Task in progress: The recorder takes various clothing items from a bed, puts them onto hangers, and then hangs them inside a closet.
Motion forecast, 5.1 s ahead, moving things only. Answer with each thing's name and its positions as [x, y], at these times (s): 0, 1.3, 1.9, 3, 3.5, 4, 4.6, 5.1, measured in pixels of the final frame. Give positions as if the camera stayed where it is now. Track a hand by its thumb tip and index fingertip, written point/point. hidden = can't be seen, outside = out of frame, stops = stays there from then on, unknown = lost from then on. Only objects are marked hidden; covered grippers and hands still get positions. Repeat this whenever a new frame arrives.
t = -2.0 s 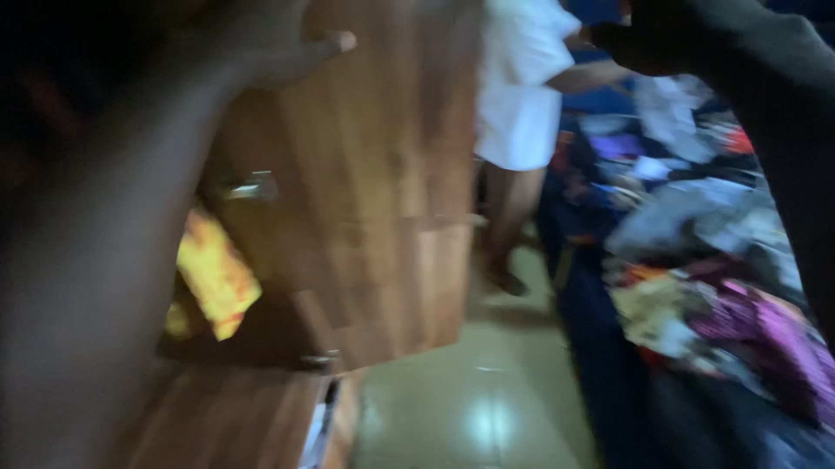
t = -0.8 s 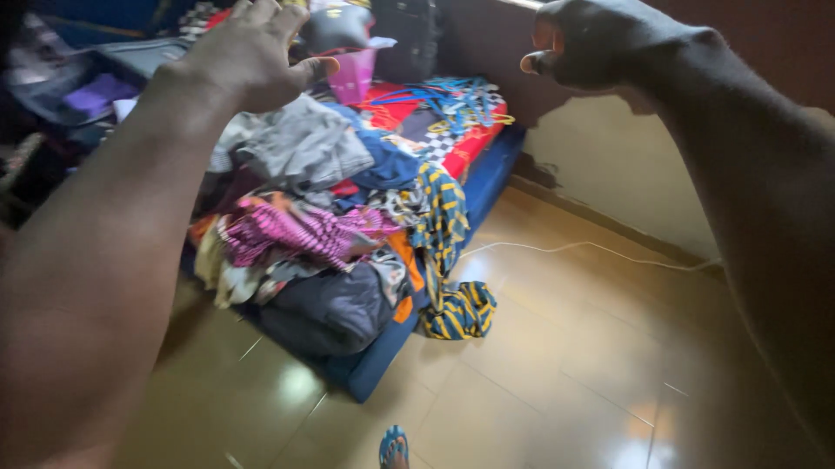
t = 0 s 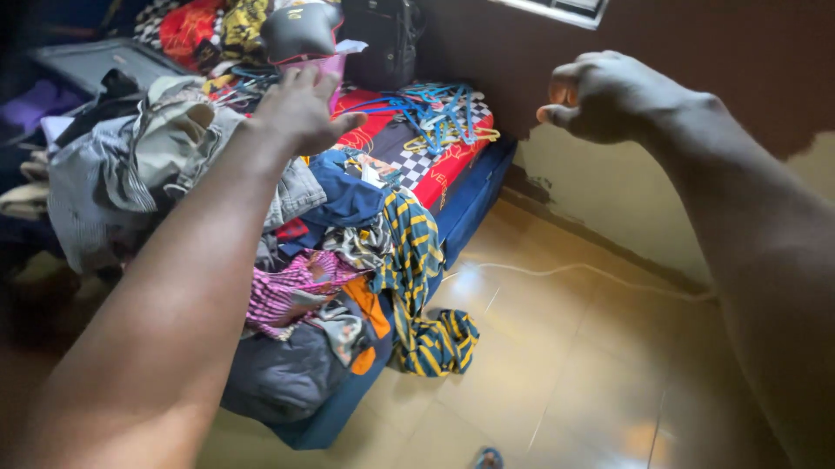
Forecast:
left hand: [363, 122]/[332, 72] [395, 33]/[357, 4] [399, 25]/outside [416, 3]/outside outside [380, 37]/[357, 32] [396, 62]/[377, 65] [410, 74]/[396, 81]
right hand: [543, 119]/[559, 108] [519, 15]/[524, 7] outside outside outside [421, 6]/[421, 6] [416, 34]/[416, 33] [416, 65]/[411, 66]

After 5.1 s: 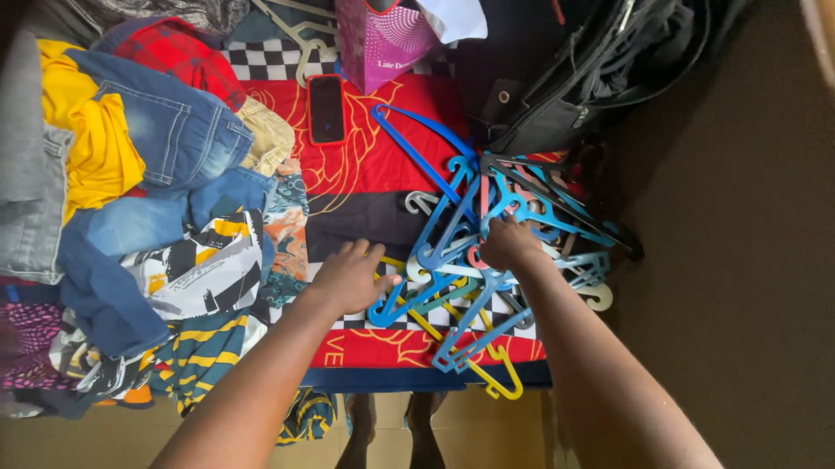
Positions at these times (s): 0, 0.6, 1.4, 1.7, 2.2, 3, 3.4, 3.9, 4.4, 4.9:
light blue plastic hanger: [528, 208] [529, 211] [397, 194] [384, 195] [274, 168] [288, 124] [250, 94] [240, 62] [274, 84] [284, 108]
grey jeans: [29, 176] [29, 176] [29, 176] [29, 176] [29, 176] [29, 176] [29, 176] [29, 176] outside [5, 101]
left hand: [396, 280]/[379, 250] [421, 261]/[404, 253] [345, 219]/[327, 183] [289, 198]/[282, 169] [125, 194]/[130, 197] [71, 212]/[52, 190] outside outside outside outside
right hand: [486, 249]/[492, 233] [474, 216]/[491, 212] [373, 140]/[393, 157] [281, 142]/[309, 150] [159, 151]/[184, 114] [133, 107]/[155, 110] [68, 76]/[96, 68] [29, 19]/[63, 17] [57, 27]/[92, 34] [74, 45]/[108, 49]

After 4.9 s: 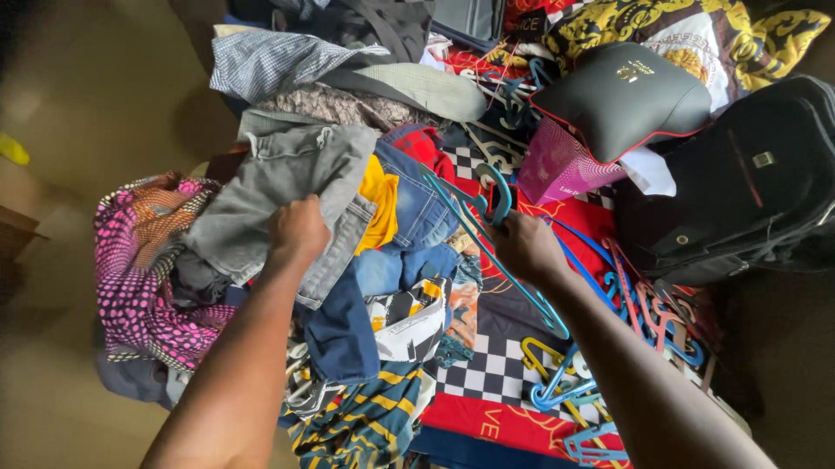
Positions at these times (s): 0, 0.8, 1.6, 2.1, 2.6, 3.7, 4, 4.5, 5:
light blue plastic hanger: [488, 241] [510, 217] [504, 216] [513, 244] [546, 284] [552, 289] [553, 296] [554, 302] [571, 283]
grey jeans: [287, 202] [431, 174] [384, 273] [364, 272] [364, 274] [372, 274] [377, 274] [393, 270] [386, 288]
left hand: [317, 221]/[313, 210] [407, 82]/[413, 64] [284, 266]/[261, 241] [408, 284]/[412, 280] [418, 289]/[419, 281] [413, 318]/[417, 308] [429, 314]/[426, 299] [472, 297]/[484, 278] [479, 241]/[479, 218]
right hand: [489, 227]/[497, 228] [495, 175]/[503, 166] [515, 219]/[521, 220] [522, 242]/[529, 245] [552, 267]/[555, 270] [553, 272]/[558, 279] [557, 277]/[561, 286] [560, 277]/[560, 278] [581, 260]/[585, 265]

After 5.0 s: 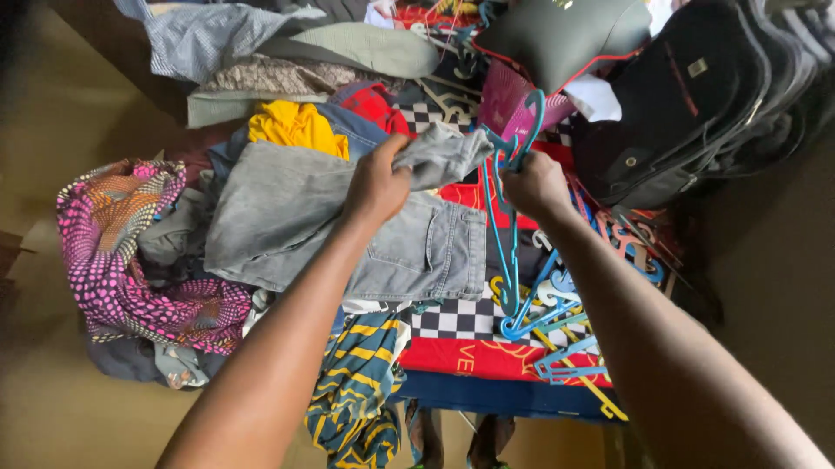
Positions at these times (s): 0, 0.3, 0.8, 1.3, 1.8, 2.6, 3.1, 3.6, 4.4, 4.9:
light blue plastic hanger: [502, 195] [515, 148] [554, 99] [571, 112] [598, 86] [588, 90] [564, 119] [565, 112] [564, 116] [554, 88]
grey jeans: [339, 224] [350, 231] [342, 267] [350, 258] [363, 261] [345, 260] [348, 256] [354, 268] [354, 275] [365, 284]
left hand: [407, 163]/[405, 143] [404, 79]/[380, 61] [457, 94]/[492, 57] [515, 112]/[537, 101] [473, 125]/[520, 92] [412, 102]/[484, 72] [390, 69]/[442, 31] [457, 85]/[475, 11] [463, 46]/outside [503, 80]/[519, 59]
right hand: [507, 171]/[514, 177] [529, 99]/[533, 124] [582, 1]/[576, 30] [596, 4]/[593, 43] outside outside [530, 55]/[534, 41] outside/[554, 24] [543, 0]/outside [564, 39]/outside

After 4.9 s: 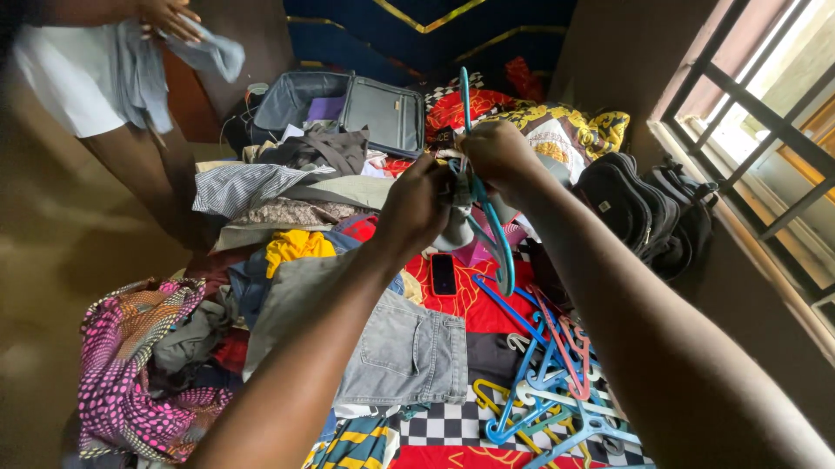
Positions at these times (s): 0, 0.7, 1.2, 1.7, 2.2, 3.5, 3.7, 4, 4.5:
light blue plastic hanger: [480, 195] [479, 196] [430, 151] [419, 173] [435, 158] [416, 202] [409, 204] [376, 205] [381, 193]
grey jeans: [378, 326] [375, 331] [373, 323] [371, 309] [369, 316] [399, 336] [396, 331] [389, 333] [373, 310]
left hand: [446, 193]/[452, 182] [500, 255]/[479, 187] [416, 177]/[415, 156] [402, 169]/[393, 139] [392, 159]/[385, 154] [352, 245]/[355, 245] [360, 231]/[364, 237] [355, 212]/[351, 219] [364, 201]/[348, 205]
right hand: [480, 170]/[464, 152] [480, 142]/[494, 130] [431, 188]/[426, 160] [408, 177]/[411, 170] [418, 178]/[407, 169] [403, 210]/[387, 197] [408, 199]/[384, 187] [402, 223]/[401, 204] [429, 176]/[446, 167]

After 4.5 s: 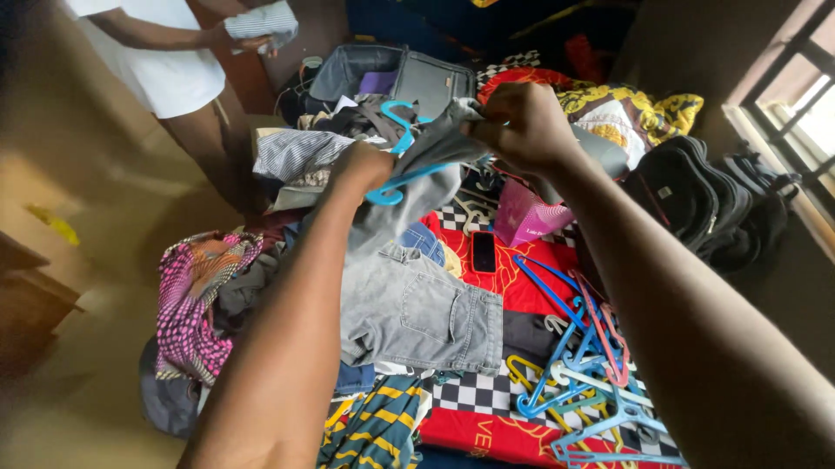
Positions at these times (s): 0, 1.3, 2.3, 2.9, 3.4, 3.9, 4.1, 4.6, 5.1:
light blue plastic hanger: [415, 154] [478, 111] [471, 180] [521, 193] [567, 187] [539, 157] [518, 136] [538, 113] [576, 89]
grey jeans: [398, 267] [397, 276] [476, 253] [564, 237] [555, 201] [550, 178] [548, 171] [547, 191] [539, 198]
left hand: [397, 160]/[382, 164] [431, 149]/[416, 163] [466, 200]/[448, 220] [507, 204]/[489, 216] [552, 189]/[542, 201] [515, 169]/[513, 177] [493, 149]/[483, 161] [514, 118]/[509, 125] [553, 86]/[550, 91]
right hand: [466, 135]/[485, 128] [460, 162]/[478, 146] [622, 90]/[608, 89] [820, 86]/[817, 91] unknown

